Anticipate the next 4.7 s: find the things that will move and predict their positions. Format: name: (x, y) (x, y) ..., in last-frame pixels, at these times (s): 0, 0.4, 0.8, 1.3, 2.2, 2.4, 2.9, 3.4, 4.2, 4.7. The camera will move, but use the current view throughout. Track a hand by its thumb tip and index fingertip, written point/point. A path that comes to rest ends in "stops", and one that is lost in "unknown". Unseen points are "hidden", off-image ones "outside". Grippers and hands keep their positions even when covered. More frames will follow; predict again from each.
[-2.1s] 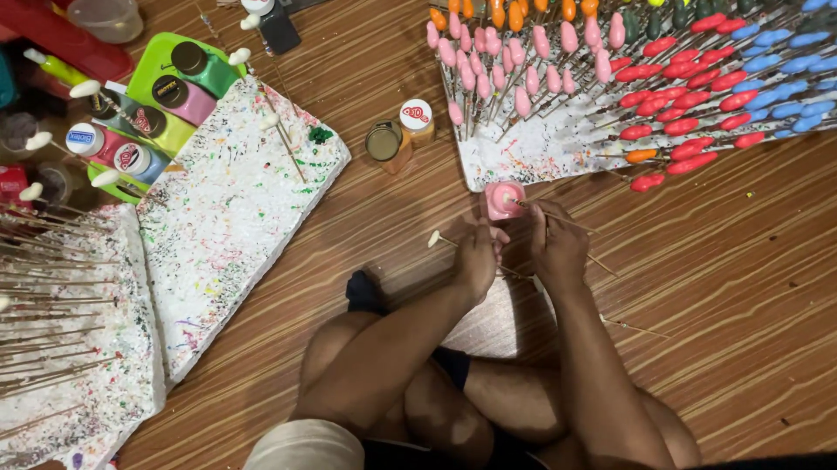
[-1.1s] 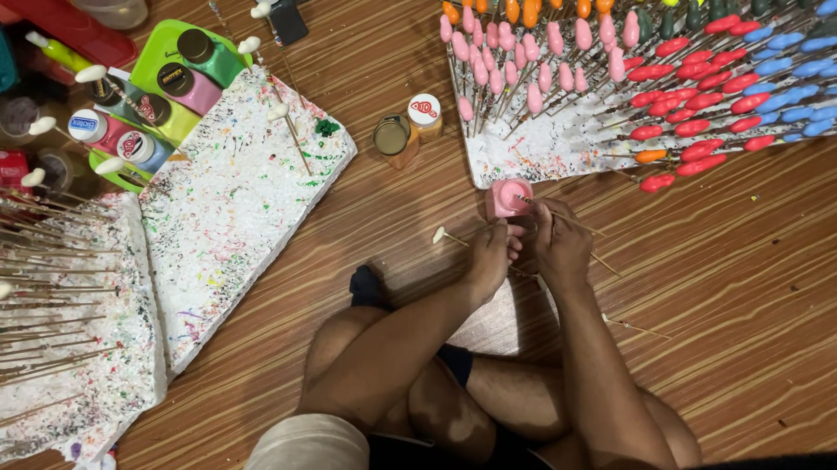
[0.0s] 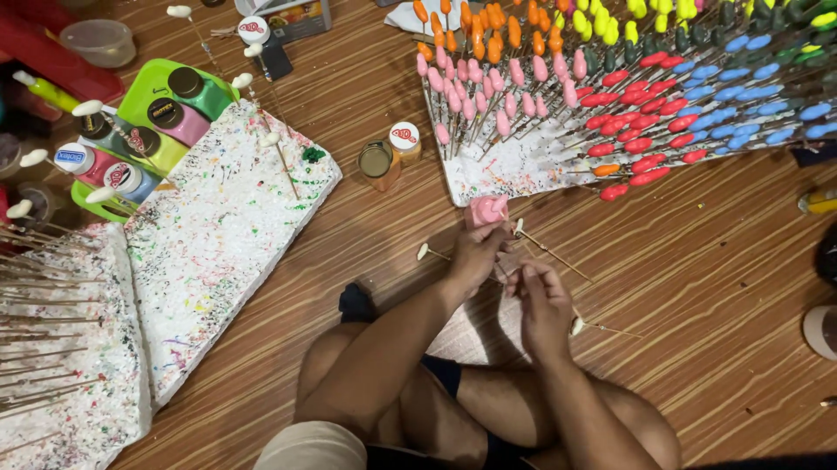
left hand: (508, 230)/(512, 230) (499, 234)/(503, 228) (485, 253)/(473, 251) (478, 240)/(470, 207) stops
right hand: (531, 267)/(524, 262) (508, 243)/(507, 218) (508, 242)/(502, 222) (512, 244)/(505, 226) stops

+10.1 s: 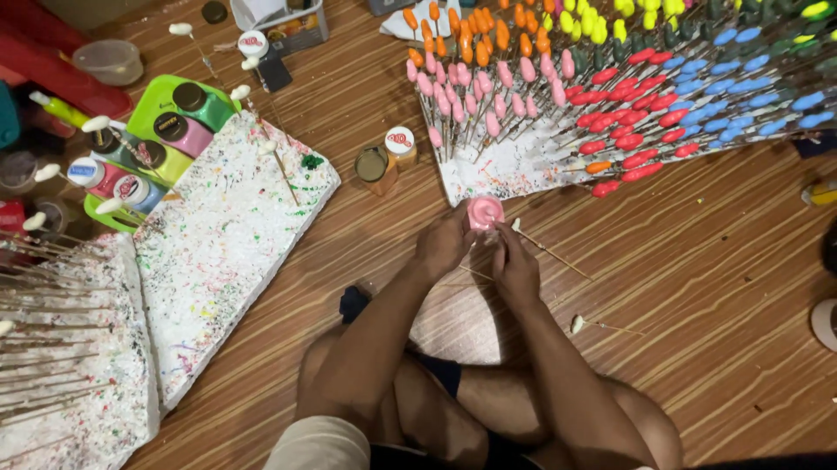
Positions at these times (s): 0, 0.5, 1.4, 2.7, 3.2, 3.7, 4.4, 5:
stick with pink-painted oval tip: (501, 228) (544, 218) (545, 220) (485, 174) (479, 174) (484, 174) (511, 221) (515, 229)
stick with white oval tip: (549, 252) (549, 252) (549, 252) (628, 236) (539, 230) (531, 225) (636, 222) (642, 224)
left hand: (473, 233)/(467, 203) (476, 235)/(465, 206) (475, 232)/(464, 212) (466, 200)/(476, 186) (464, 190)/(477, 187) (474, 192)/(485, 188) (497, 229)/(508, 238) (501, 239)/(504, 253)
right hand: (501, 245)/(498, 225) (533, 222)/(526, 210) (533, 221)/(531, 209) (591, 236)/(582, 224) (514, 224)/(506, 220) (505, 225)/(500, 224) (601, 221)/(585, 215) (587, 225)/(572, 221)

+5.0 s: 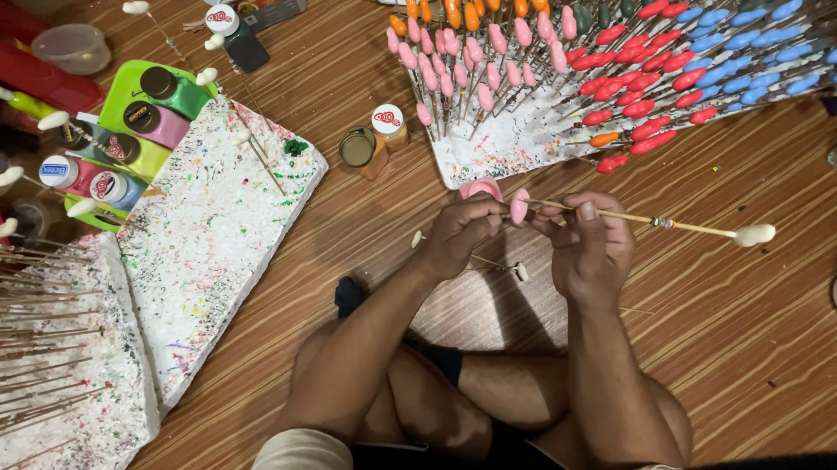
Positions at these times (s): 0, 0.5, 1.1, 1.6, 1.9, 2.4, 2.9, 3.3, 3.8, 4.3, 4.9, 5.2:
stick with pink-painted oval tip: (513, 211) (512, 214) (470, 179) (479, 183) (489, 198) (502, 211) (504, 211) (497, 195) (457, 138) (469, 126) (468, 111) (468, 109)
stick with white oval tip: (653, 221) (649, 221) (552, 209) (541, 211) (609, 203) (608, 206) (608, 205) (621, 206) (611, 204) (601, 187) (585, 189) (582, 188)
left hand: (497, 222)/(501, 237) (497, 223)/(499, 238) (459, 192)/(476, 197) (465, 197)/(484, 198) (475, 209)/(493, 211) (482, 224)/(499, 228) (483, 224)/(503, 229) (480, 208)/(497, 206) (460, 163)/(458, 145) (469, 138)/(473, 125) (467, 122)/(471, 108) (464, 120)/(469, 106)
right hand: (592, 204)/(575, 200) (591, 204)/(574, 199) (510, 201)/(505, 199) (503, 206)/(498, 205) (566, 191)/(556, 184) (579, 202)/(563, 195) (577, 202)/(564, 193) (588, 192)/(575, 179) (560, 182)/(553, 176) (558, 180)/(551, 177) (548, 182)/(539, 182) (544, 182)/(536, 185)

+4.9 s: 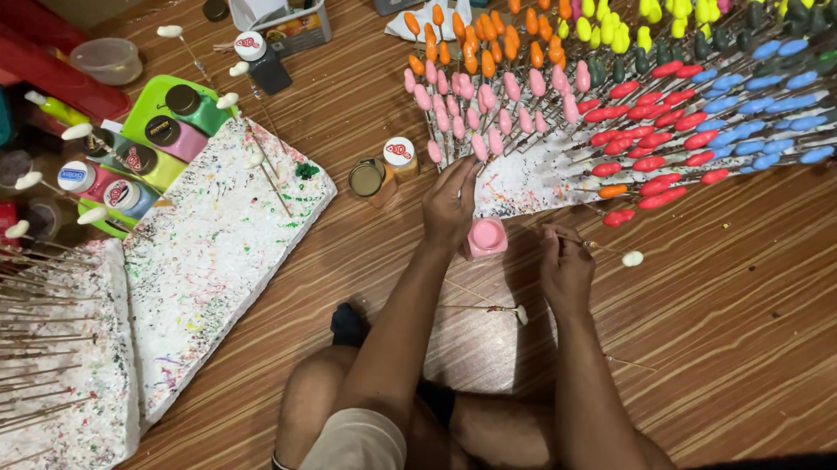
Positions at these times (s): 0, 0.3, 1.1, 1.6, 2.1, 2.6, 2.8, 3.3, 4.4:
stick with white oval tip: (587, 243) (584, 241) (581, 242) (588, 243) (588, 242) (596, 252) (596, 251) (597, 246) (501, 278)
left hand: (474, 170)/(479, 157) (472, 167)/(477, 154) (473, 168)/(476, 156) (475, 172)/(475, 158) (463, 198)/(459, 184) (454, 237)/(455, 223) (455, 235)/(460, 216) (449, 238)/(457, 215) (513, 302)/(518, 286)
right hand: (550, 233)/(541, 231) (546, 232)/(539, 233) (545, 232)/(537, 228) (546, 231)/(539, 225) (550, 235)/(545, 232) (557, 227)/(563, 222) (560, 221)/(564, 217) (566, 220)/(561, 223) (497, 305)/(502, 301)

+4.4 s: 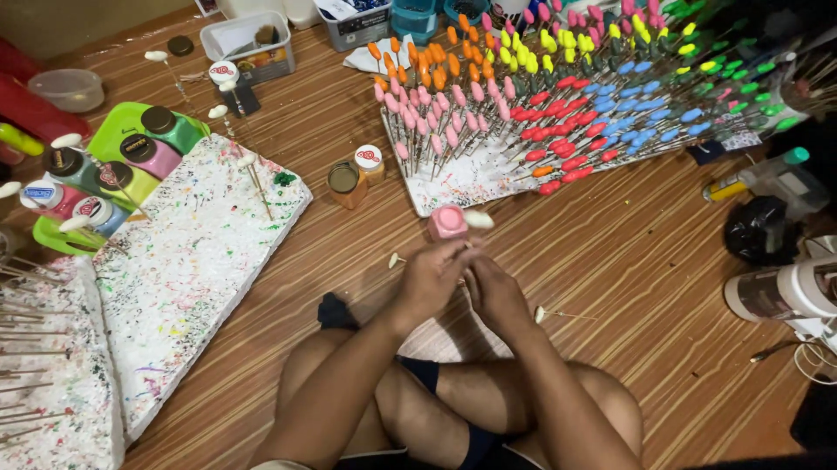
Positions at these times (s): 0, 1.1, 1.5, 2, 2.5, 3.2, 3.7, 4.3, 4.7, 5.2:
small jar of pink paint: (447, 223) (447, 223) (447, 223) (447, 223) (447, 223) (447, 223) (447, 223) (447, 223) (447, 223) (450, 244)
stick with white oval tip: (464, 245) (441, 232) (460, 242) (483, 243) (479, 248) (476, 245) (488, 257) (473, 260) stops
left hand: (477, 257)/(479, 245) (436, 222)/(436, 213) (431, 220)/(448, 219) (451, 262)/(471, 267) (453, 271)/(468, 268) (455, 263)/(468, 273) (457, 245)/(468, 250) (473, 256)/(475, 255) (469, 272)/(467, 280) (445, 262)/(432, 228)
right hand: (464, 273)/(467, 272) (469, 277)/(480, 276) (480, 259)/(480, 244) (481, 241)/(472, 239) (471, 241)/(468, 250) (469, 241)/(466, 254) (485, 252)/(476, 245) (471, 265)/(470, 247) (470, 270)/(464, 252) (474, 270)/(467, 256)

